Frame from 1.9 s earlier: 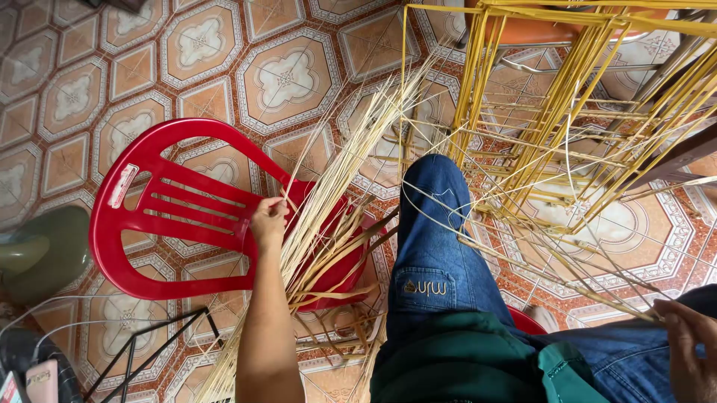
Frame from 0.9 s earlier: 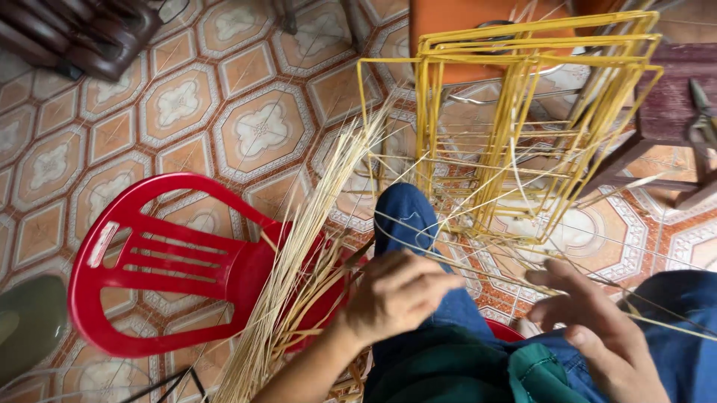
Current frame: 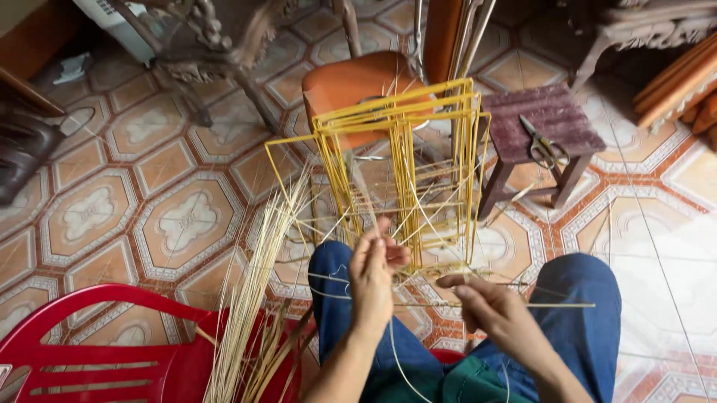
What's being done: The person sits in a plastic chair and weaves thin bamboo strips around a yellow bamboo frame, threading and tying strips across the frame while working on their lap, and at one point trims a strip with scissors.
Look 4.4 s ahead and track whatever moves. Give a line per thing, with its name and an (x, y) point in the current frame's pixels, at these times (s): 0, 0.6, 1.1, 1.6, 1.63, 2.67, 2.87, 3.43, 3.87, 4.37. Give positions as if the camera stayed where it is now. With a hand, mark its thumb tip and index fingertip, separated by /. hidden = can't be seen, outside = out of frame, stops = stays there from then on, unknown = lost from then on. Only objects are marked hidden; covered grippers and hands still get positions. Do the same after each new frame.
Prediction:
thin pale bamboo strip: (394, 347) (411, 267) (408, 266) (363, 219) (363, 220) (538, 303) (538, 293) (580, 292) (590, 290) (565, 293)
left hand: (379, 244)/(378, 224) (393, 220)/(402, 210) (381, 207)/(387, 197) (297, 164)/(299, 154) (294, 163)/(295, 153) (526, 304)/(514, 300) (522, 308)/(515, 300) (529, 302)/(531, 291) (527, 297)/(521, 287) (524, 292)/(508, 298)
right hand: (463, 289)/(444, 282) (433, 312)/(419, 315) (435, 317)/(420, 321) (467, 316)/(467, 322) (470, 315)/(471, 321) (702, 305)/(700, 303) (601, 279)/(601, 277) (530, 302)/(529, 292) (539, 295)/(541, 283) (525, 318)/(526, 304)

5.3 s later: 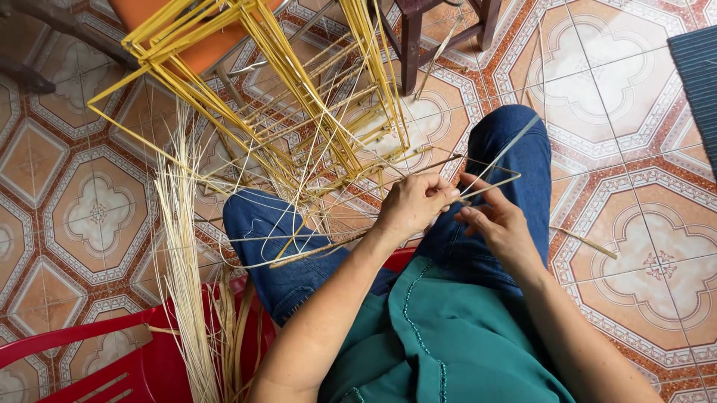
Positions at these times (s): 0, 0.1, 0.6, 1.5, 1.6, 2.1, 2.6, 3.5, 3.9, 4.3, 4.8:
thin pale bamboo strip: (487, 170) (492, 174) (503, 168) (505, 169) (510, 171) (510, 173) (512, 172) (505, 177) (507, 182) (464, 141) (463, 153)
left hand: (456, 191)/(448, 198) (455, 192)/(448, 202) (460, 191)/(452, 192) (461, 199)/(456, 199) (464, 200)/(459, 201) (465, 199)/(459, 200) (461, 199)/(458, 203) (450, 191)/(455, 204) (486, 185)/(476, 190) (462, 169)/(458, 168) (482, 197)/(478, 187)
right hand: (466, 209)/(462, 187) (466, 209)/(461, 201) (518, 169)/(493, 169) (505, 192)/(493, 184) (518, 177)/(506, 161) (525, 162)/(513, 165) (607, 119)/(597, 126) (495, 215)/(483, 210) (484, 217)/(479, 224) (491, 204)/(486, 216) (508, 186)/(499, 188)

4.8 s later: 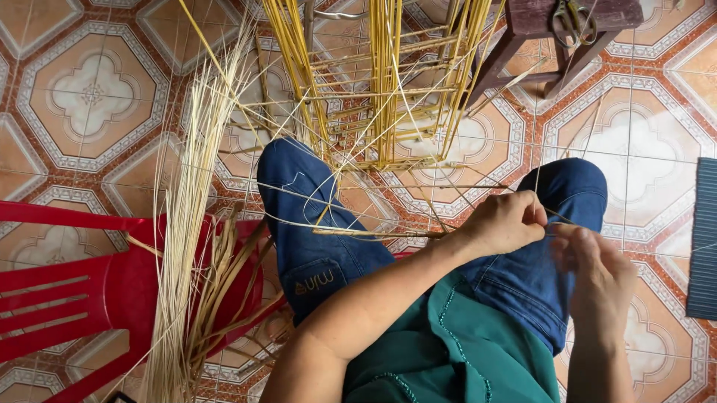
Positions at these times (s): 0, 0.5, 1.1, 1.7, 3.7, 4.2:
yellow rectangular frame being woven: (375, 168) (376, 167) (396, 187) (384, 179) (389, 124) (389, 169)
flat tan fiber strip: hidden hidden hidden hidden (555, 120) (594, 243)
left hand: (539, 231)/(537, 221) (536, 224)/(530, 217) (530, 222)/(491, 152) (531, 231)/(525, 220) (524, 206)/(514, 203) (526, 242)/(520, 236)
right hand: (580, 230)/(565, 229) (546, 231)/(551, 228) (551, 229)/(553, 229) (541, 226)/(547, 225) (560, 129)/(568, 120) (640, 267)/(633, 251)

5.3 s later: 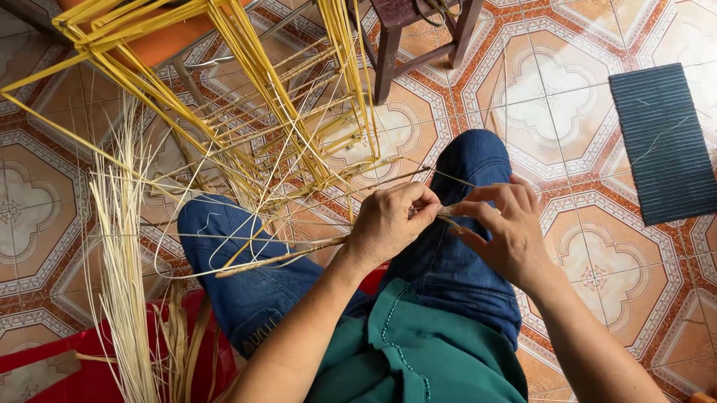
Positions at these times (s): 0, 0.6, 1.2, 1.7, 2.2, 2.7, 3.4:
flat tan fiber strip: (450, 215) (439, 205) (447, 194) (443, 194) (452, 196) (552, 123) (451, 214)
right hand: (453, 230)/(455, 209) (443, 190)/(442, 189) (453, 179)/(452, 171) (441, 189)/(432, 183) (455, 244)/(449, 241) (602, 184)/(562, 181) (460, 224)/(449, 228)

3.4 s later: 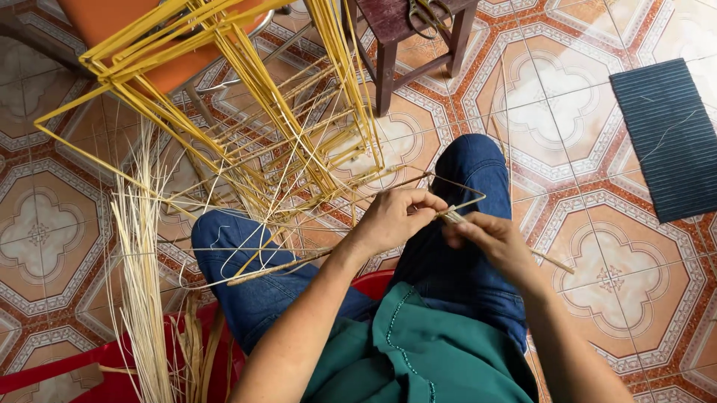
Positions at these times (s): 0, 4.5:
yellow rectangular frame being woven: (278, 205) (284, 172)
flat tan fiber strip: (451, 216) (448, 128)
left hand: (435, 208)/(442, 205) (238, 263)/(222, 250)

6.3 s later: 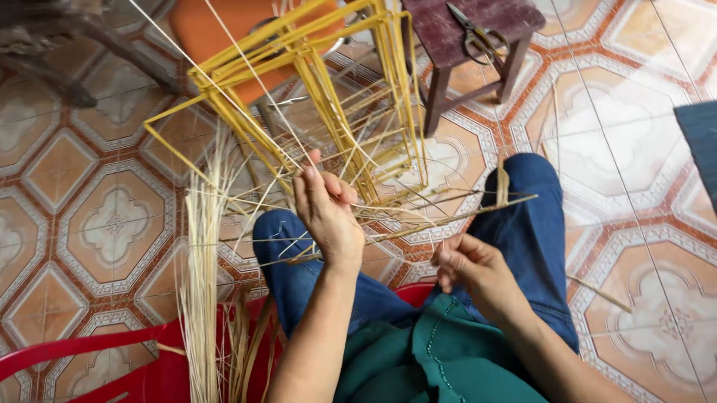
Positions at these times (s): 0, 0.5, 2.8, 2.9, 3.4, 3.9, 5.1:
thin pale bamboo strip: (387, 209) (471, 200) (598, 126) (568, 155) (592, 189) (526, 175) (550, 178)
left hand: (307, 170)/(318, 154) (409, 151)/(428, 146) (450, 163)/(455, 162) (452, 163)/(456, 161) (461, 180)/(465, 179) (455, 195)/(460, 193) (476, 175)/(480, 171)
right hand: (446, 253)/(441, 255) (587, 209)/(577, 205) unknown

